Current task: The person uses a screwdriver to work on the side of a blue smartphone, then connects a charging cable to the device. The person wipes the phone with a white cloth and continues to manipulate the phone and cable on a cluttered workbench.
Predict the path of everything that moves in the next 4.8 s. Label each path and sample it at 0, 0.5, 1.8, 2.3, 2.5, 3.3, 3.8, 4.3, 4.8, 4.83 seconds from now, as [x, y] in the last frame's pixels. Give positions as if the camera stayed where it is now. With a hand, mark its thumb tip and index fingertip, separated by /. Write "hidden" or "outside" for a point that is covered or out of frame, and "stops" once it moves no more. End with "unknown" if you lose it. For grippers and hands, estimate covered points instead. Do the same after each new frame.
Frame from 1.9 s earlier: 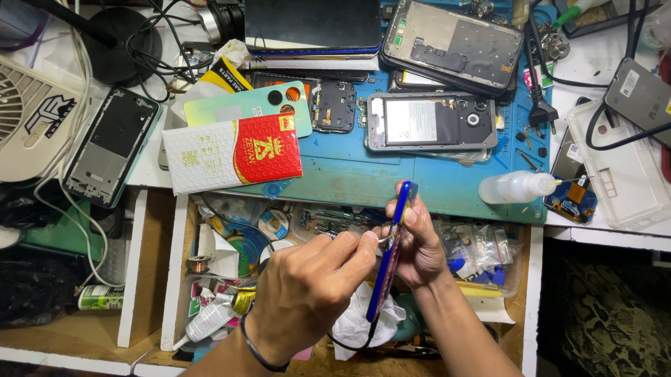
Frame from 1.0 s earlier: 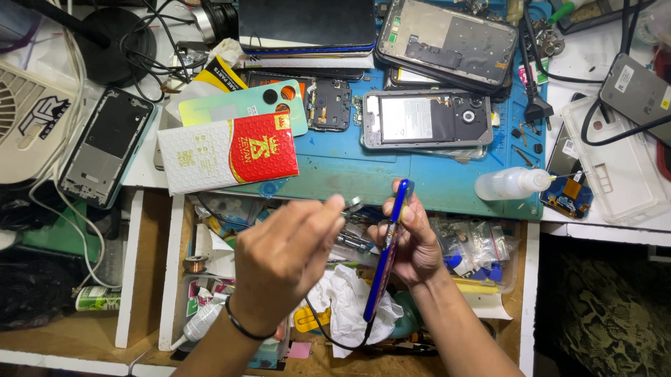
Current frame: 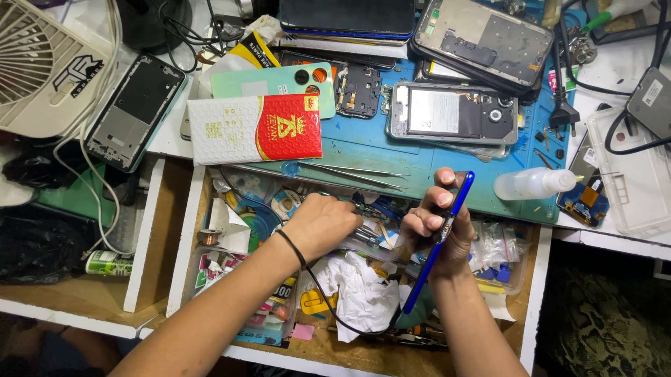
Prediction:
blue smartphone with stickers: [437, 242] [430, 237] [403, 204] [393, 205] [386, 242] [388, 231] [390, 232] [393, 233] stops
black charging cable: [341, 320] [346, 319] hidden outside [362, 368] hidden hidden hidden [392, 356] [390, 354]
left hand: [344, 219]/[346, 228] [346, 221]/[346, 225] [383, 273]/[330, 197] [391, 278]/[381, 181] [352, 283]/[404, 243] [355, 250]/[409, 264] [356, 255]/[409, 266] [358, 255]/[413, 264] [392, 295]/[415, 211] [396, 289]/[398, 195]
right hand: [465, 204]/[461, 205] [456, 201]/[448, 175] [398, 221]/[378, 185] [483, 234]/[396, 171] [468, 229]/[436, 150] [419, 195]/[433, 150] [431, 196]/[433, 151] [433, 196]/[434, 151] [488, 192]/[425, 145] [477, 193]/[417, 152]

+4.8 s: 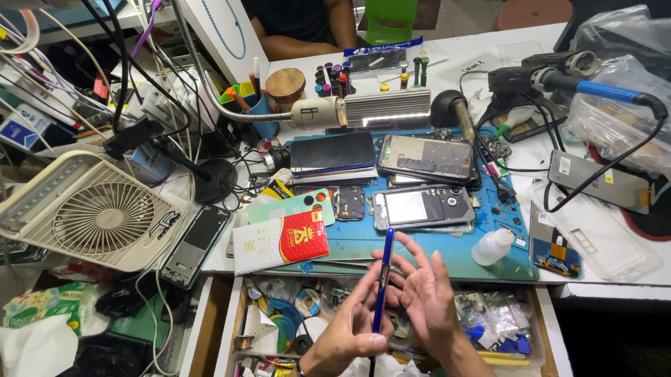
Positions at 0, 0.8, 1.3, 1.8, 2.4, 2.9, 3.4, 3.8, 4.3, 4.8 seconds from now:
blue smartphone with stickers: [382, 290] [374, 259] [382, 258] [357, 269] [386, 297] [397, 290] [403, 293] [406, 291] [395, 302] [393, 305]
black charging cable: [372, 368] outside [366, 376] outside outside outside outside outside outside outside
left hand: [386, 336]/[383, 267] [382, 313]/[312, 257] [368, 309]/[318, 251] [372, 312]/[355, 254] [370, 327]/[393, 303] [354, 304]/[373, 298] [369, 297]/[379, 287] [386, 318]/[384, 288] [375, 323]/[375, 296] [375, 317]/[381, 293]
right hand: [437, 253]/[396, 235] [389, 269]/[372, 266] [400, 262]/[378, 253] [396, 286]/[363, 260] [402, 270]/[402, 229] [414, 263]/[411, 239] [416, 262]/[414, 242] [418, 262]/[411, 249] [404, 271]/[402, 255] [403, 269]/[402, 249]

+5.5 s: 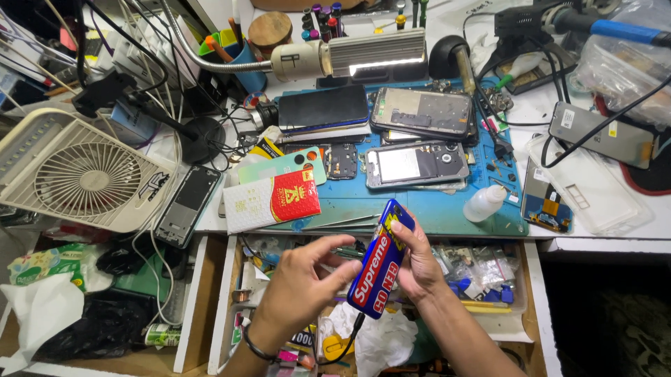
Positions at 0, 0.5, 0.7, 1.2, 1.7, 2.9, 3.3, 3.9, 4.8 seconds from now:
blue smartphone with stickers: [381, 259] [383, 261] [382, 263] [382, 264] [384, 263] [378, 233] [401, 237] [369, 244] [379, 240]
black charging cable: [340, 357] [329, 364] [331, 367] [333, 369] [344, 367] [293, 298] [373, 299] [343, 356] [346, 354]
left hand: [358, 265]/[356, 239] [365, 237]/[362, 244] [373, 240]/[368, 244] [373, 243]/[370, 245] [377, 282]/[365, 294] [375, 287]/[370, 253] [376, 303]/[372, 290] [364, 212]/[325, 144] [390, 215]/[324, 138]
right hand: [393, 227]/[396, 209] [395, 231]/[399, 212] [395, 232]/[399, 212] [394, 232]/[396, 213] [393, 231]/[397, 209] [369, 252]/[381, 208] [388, 255]/[386, 206] [341, 261]/[376, 210] [355, 251]/[382, 208]

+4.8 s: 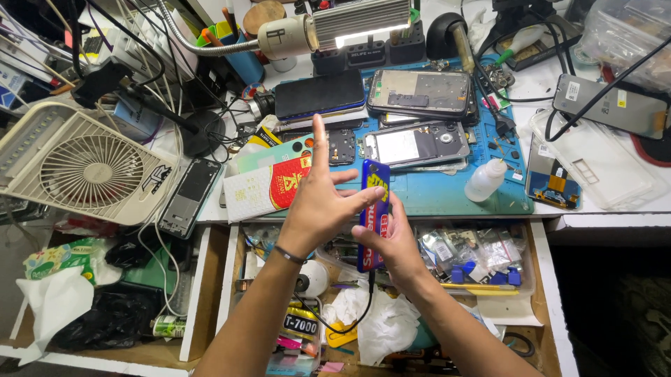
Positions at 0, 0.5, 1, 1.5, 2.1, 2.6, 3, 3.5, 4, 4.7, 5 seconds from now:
blue smartphone with stickers: [374, 216] [404, 210] [398, 214] [400, 212] [406, 210] [422, 196] [414, 200] [412, 202] [384, 217] [369, 240] [379, 229]
crumpled white tissue: [380, 322] [380, 322] [380, 322] [380, 322] [380, 322] [380, 322] [379, 314] [405, 363] [397, 238] [358, 174] [355, 194]
black charging cable: [342, 331] [397, 292] [396, 290] [390, 308] [391, 310] [364, 301] [353, 301] [350, 304] [356, 317] [362, 334] [361, 326]
left hand: [383, 186]/[313, 111] [397, 303]/[387, 292] [398, 291]/[401, 296] [393, 285]/[398, 283] [384, 280]/[385, 264] [340, 285]/[343, 291] [375, 339]/[388, 324] [381, 367]/[392, 362] [386, 260]/[387, 240] [353, 196]/[352, 176] [346, 207]/[350, 200]
right hand: [351, 228]/[379, 187] [428, 223]/[370, 180] [418, 230]/[358, 189] [419, 223]/[362, 188] [454, 197]/[368, 181] [465, 189]/[392, 164] [455, 194]/[386, 167] [453, 193]/[384, 169] [422, 209]/[351, 197] [406, 223]/[336, 232] [418, 202]/[346, 211]

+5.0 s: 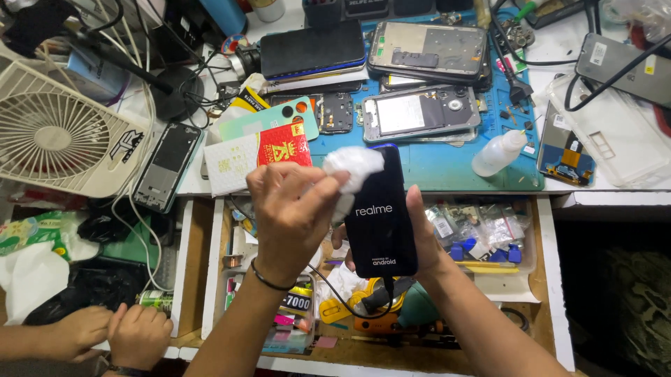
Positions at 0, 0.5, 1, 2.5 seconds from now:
blue smartphone with stickers: [377, 212] [366, 209] [401, 191] [389, 185]
crumpled white tissue: [351, 173] [382, 208] [380, 342] [380, 342]
black charging cable: [356, 314] [359, 322] [362, 279] [251, 215]
left hand: [341, 187]/[345, 180] [374, 219]/[379, 215] [366, 298]/[336, 232] [365, 231]/[366, 165]
right hand: [421, 182]/[340, 191] [397, 184]/[338, 199] [441, 183]/[376, 151] [408, 264]/[407, 263]

